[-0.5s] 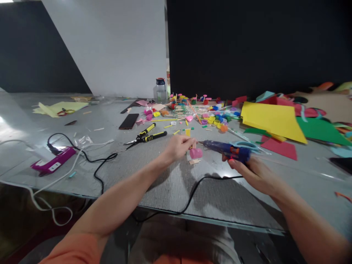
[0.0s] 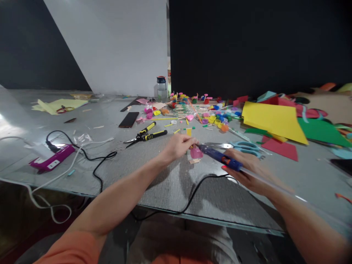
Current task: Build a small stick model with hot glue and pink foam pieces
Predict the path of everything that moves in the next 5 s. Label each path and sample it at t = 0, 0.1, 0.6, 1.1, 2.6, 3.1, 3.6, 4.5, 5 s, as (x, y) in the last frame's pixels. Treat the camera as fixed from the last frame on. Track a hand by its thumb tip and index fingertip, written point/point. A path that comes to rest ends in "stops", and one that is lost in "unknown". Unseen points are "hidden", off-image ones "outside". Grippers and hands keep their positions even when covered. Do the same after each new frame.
blue hot glue gun: (221, 157) (220, 158) (218, 160) (218, 161) (217, 162) (217, 162) (216, 162) (216, 163) (222, 160)

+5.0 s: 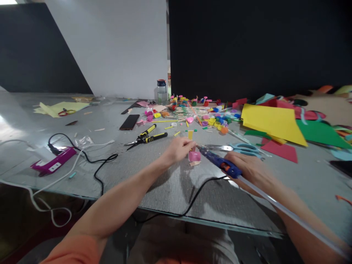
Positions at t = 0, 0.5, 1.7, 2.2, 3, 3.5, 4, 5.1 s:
blue hot glue gun: (222, 163) (232, 135) (194, 136) stops
stick model with pink foam base: (194, 154) (188, 150) hidden (177, 155) (180, 159) (180, 160) (181, 163) (184, 162)
short wooden stick: (195, 164) (195, 164) (195, 164) hidden hidden (193, 153) (187, 155) (188, 157)
left hand: (196, 143)/(192, 154) (189, 140)/(186, 150) unknown
right hand: (225, 171)/(225, 169) (233, 137)/(227, 144) (200, 158)/(201, 161) (199, 159)/(202, 161) (193, 162)/(193, 162) (192, 149)/(196, 147) (188, 157)/(194, 156) (188, 158)/(195, 160)

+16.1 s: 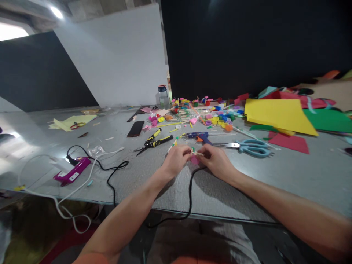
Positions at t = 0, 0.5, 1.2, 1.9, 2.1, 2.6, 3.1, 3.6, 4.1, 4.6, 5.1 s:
right hand: (198, 155)/(199, 157) (196, 155)/(198, 157) (195, 160)/(198, 150) (198, 155)/(198, 157) stops

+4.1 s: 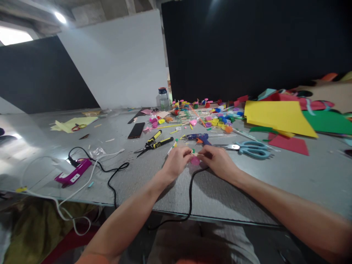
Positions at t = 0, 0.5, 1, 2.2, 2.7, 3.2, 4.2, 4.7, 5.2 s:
stick model with pink foam base: (194, 159) (194, 159) (194, 159) (185, 156) (186, 157) (193, 157) stops
left hand: (193, 155)/(192, 160) (193, 155)/(193, 159) (193, 155)/(191, 160) (173, 158)/(176, 145) (177, 151)/(176, 137) (193, 158)/(193, 151) (190, 156)/(192, 160) stops

